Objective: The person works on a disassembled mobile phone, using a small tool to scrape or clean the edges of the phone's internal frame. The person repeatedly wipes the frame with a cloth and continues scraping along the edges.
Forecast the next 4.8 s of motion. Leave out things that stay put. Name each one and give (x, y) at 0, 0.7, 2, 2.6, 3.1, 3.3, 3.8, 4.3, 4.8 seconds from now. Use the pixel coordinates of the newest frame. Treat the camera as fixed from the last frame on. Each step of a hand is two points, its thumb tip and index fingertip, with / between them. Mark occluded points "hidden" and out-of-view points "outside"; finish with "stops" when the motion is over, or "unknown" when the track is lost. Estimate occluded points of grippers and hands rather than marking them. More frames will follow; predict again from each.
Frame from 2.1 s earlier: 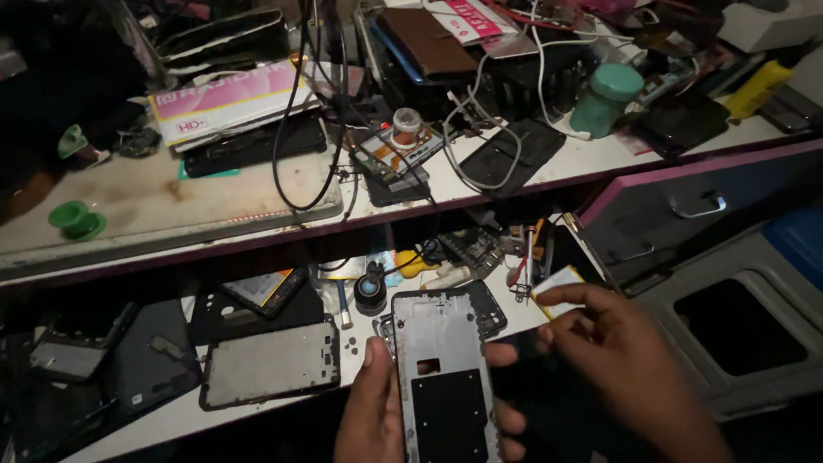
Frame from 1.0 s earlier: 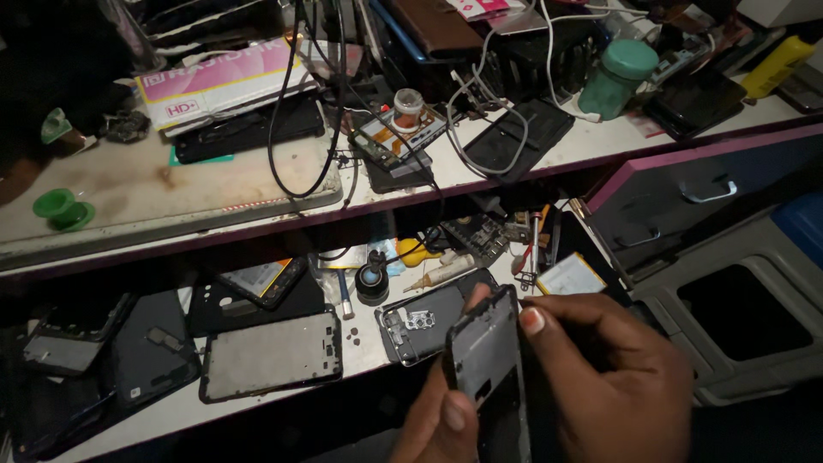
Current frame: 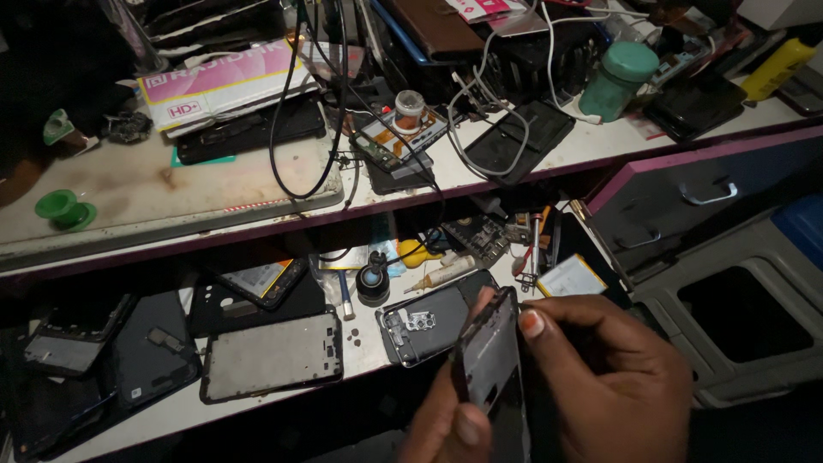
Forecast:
grey phone frame with black panel: (495, 386) (510, 388) (508, 396) (486, 394) (479, 392) (472, 393) (447, 412) (455, 413) (451, 405)
small thin scraping blade: (519, 305) (534, 307) (530, 318) (495, 331) (481, 333) (472, 334) (440, 352) (500, 311) (508, 303)
left hand: (430, 367)/(464, 307) (498, 422)/(512, 313) (492, 402)/(519, 336) (485, 398)/(518, 349) (473, 395)/(516, 364) (460, 371)/(487, 369) (410, 351)/(472, 348) (413, 340)/(481, 350) (414, 347)/(459, 352)
right hand: (528, 318)/(527, 311) (544, 318)/(550, 311) (537, 326)/(543, 315) (500, 341)/(511, 335) (488, 347)/(493, 335) (482, 346)/(488, 332) (449, 360)/(455, 351) (511, 322)/(522, 310) (518, 314)/(524, 303)

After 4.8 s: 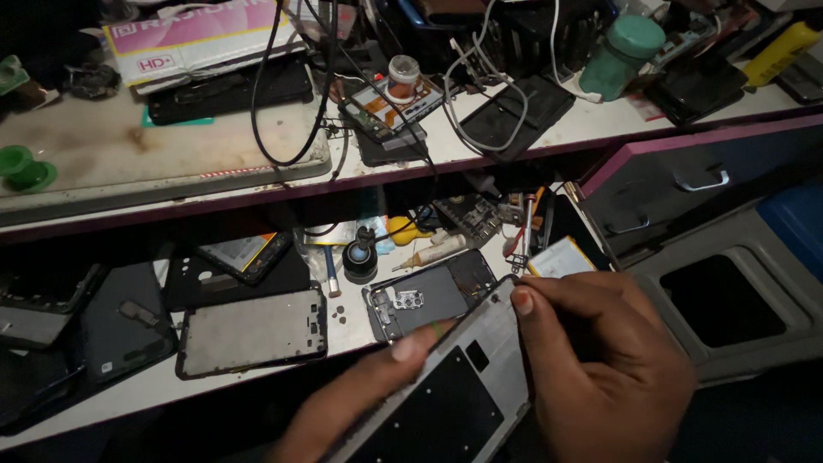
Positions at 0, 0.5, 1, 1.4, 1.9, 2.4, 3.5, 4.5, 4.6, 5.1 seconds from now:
grey phone frame with black panel: (450, 386) (463, 392) (456, 389) (454, 389) (462, 392) (467, 391) (416, 352) (417, 355) (416, 355) (429, 363)
small thin scraping blade: (516, 282) (522, 281) (510, 283) (498, 292) (523, 281) (520, 282) hidden hidden hidden hidden
left hand: (414, 326)/(458, 331) (436, 338)/(493, 333) (433, 339)/(489, 327) (421, 343)/(459, 342) (416, 354)/(452, 340) (434, 344)/(473, 346) (395, 313)/(389, 378) (396, 320)/(384, 377) (395, 318)/(386, 377) (409, 328)/(413, 363)
right hand: (526, 293)/(533, 282) (524, 291)/(539, 275) (513, 294)/(526, 280) (506, 301)/(518, 288) (527, 293)/(542, 281) (523, 295)/(539, 285) outside/(395, 451) outside/(373, 443) outside/(373, 442) (367, 443)/(362, 425)

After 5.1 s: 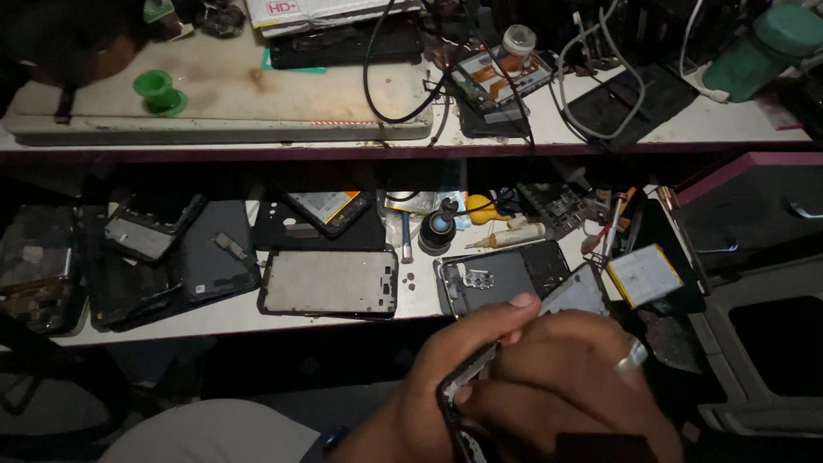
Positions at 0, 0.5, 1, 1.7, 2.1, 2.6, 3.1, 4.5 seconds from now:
grey phone frame with black panel: (530, 345) (532, 344) (528, 340) (531, 331) (517, 327) (516, 323) (526, 324) (581, 390)
left hand: (511, 306)/(514, 341) (526, 387)/(521, 346) (504, 319)/(542, 369) (503, 380)/(505, 316) (483, 350)/(494, 278) (471, 391)/(497, 281) (514, 358)/(524, 284) (559, 338)/(604, 339)
right hand: (473, 408)/(474, 389) (488, 414)/(477, 383) (483, 420)/(477, 387) (481, 414)/(487, 389) (488, 412)/(489, 396) (493, 419)/(484, 391) (499, 372)/(512, 350) (672, 294)/(687, 294)

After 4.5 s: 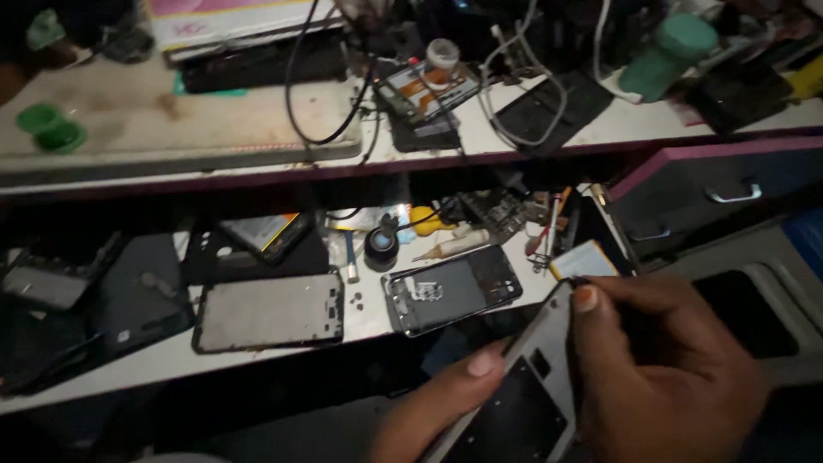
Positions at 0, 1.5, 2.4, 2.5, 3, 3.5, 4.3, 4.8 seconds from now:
grey phone frame with black panel: (517, 396) (488, 391) (489, 392) (487, 392) (485, 389) (475, 390) stops
small thin scraping blade: (576, 283) (522, 305) (535, 301) (532, 304) (522, 311) (513, 322) (504, 333) (504, 335)
left hand: (491, 348)/(536, 341) (464, 345)/(501, 357) (464, 347)/(502, 349) (466, 347)/(501, 355) (469, 342)/(505, 351) (461, 345)/(474, 367) (445, 348)/(465, 367) (448, 345)/(467, 357)
right hand: (583, 296)/(596, 294) (522, 321)/(533, 307) (540, 313)/(549, 305) (536, 316)/(546, 308) (525, 322)/(537, 313) (514, 324)/(526, 319) (505, 337)/(519, 331) (508, 337)/(522, 331)

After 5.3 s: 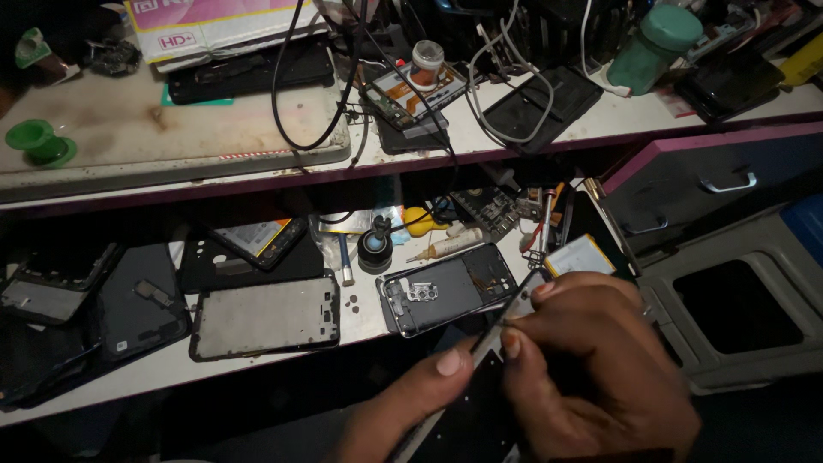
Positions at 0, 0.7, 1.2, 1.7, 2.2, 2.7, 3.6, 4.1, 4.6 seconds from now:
grey phone frame with black panel: (478, 386) (494, 392) (487, 390) (490, 390) (493, 394) (505, 399) (463, 367) (483, 389) (459, 370)
small thin scraping blade: (503, 324) (529, 301) (516, 319) (520, 315) (529, 305) (537, 309) hidden hidden hidden
left hand: (451, 358)/(469, 377) (471, 351)/(525, 345) (456, 349)/(504, 348) (480, 332)/(537, 327) (462, 357)/(507, 346) (471, 364)/(530, 350) (471, 370)/(481, 316) (495, 366)/(497, 321) (445, 323)/(468, 305)
right hand: (502, 326)/(514, 319) (530, 308)/(540, 303) (518, 325)/(530, 315) (518, 319)/(532, 312) (528, 311)/(541, 302) (526, 308)/(541, 304) (638, 265)/(647, 261) (551, 271)/(553, 255) (498, 278)/(515, 244)

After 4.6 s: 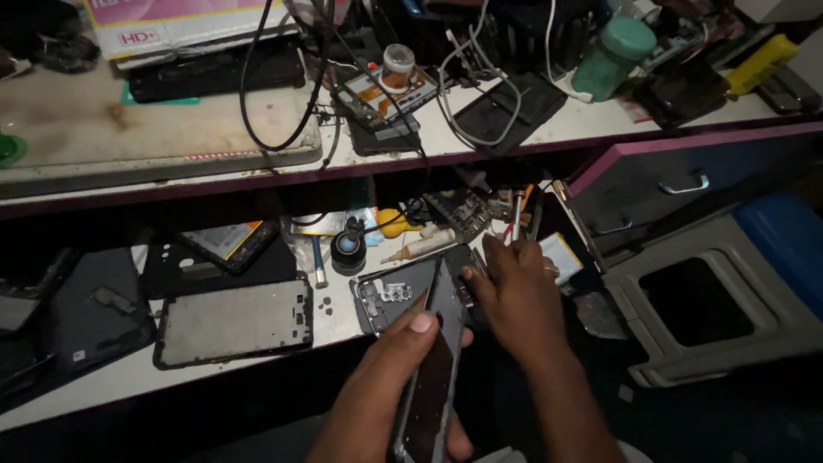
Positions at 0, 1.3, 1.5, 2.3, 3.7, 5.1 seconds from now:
grey phone frame with black panel: (432, 367) (436, 365) (435, 364) (430, 354) (402, 348) (462, 383)
red-orange toothbrush: (519, 212) (536, 210) (531, 216) (598, 198) outside (532, 295)
left hand: (417, 320)/(441, 303) (423, 316)/(440, 303) (425, 313)/(445, 299) (403, 304)/(442, 314) (359, 328)/(434, 319) (425, 331)/(451, 346)
right hand: (470, 276)/(486, 244) (474, 262)/(497, 244) (489, 260)/(502, 242) (647, 236)/(648, 220) (415, 458)/(411, 428) (519, 308)/(514, 288)

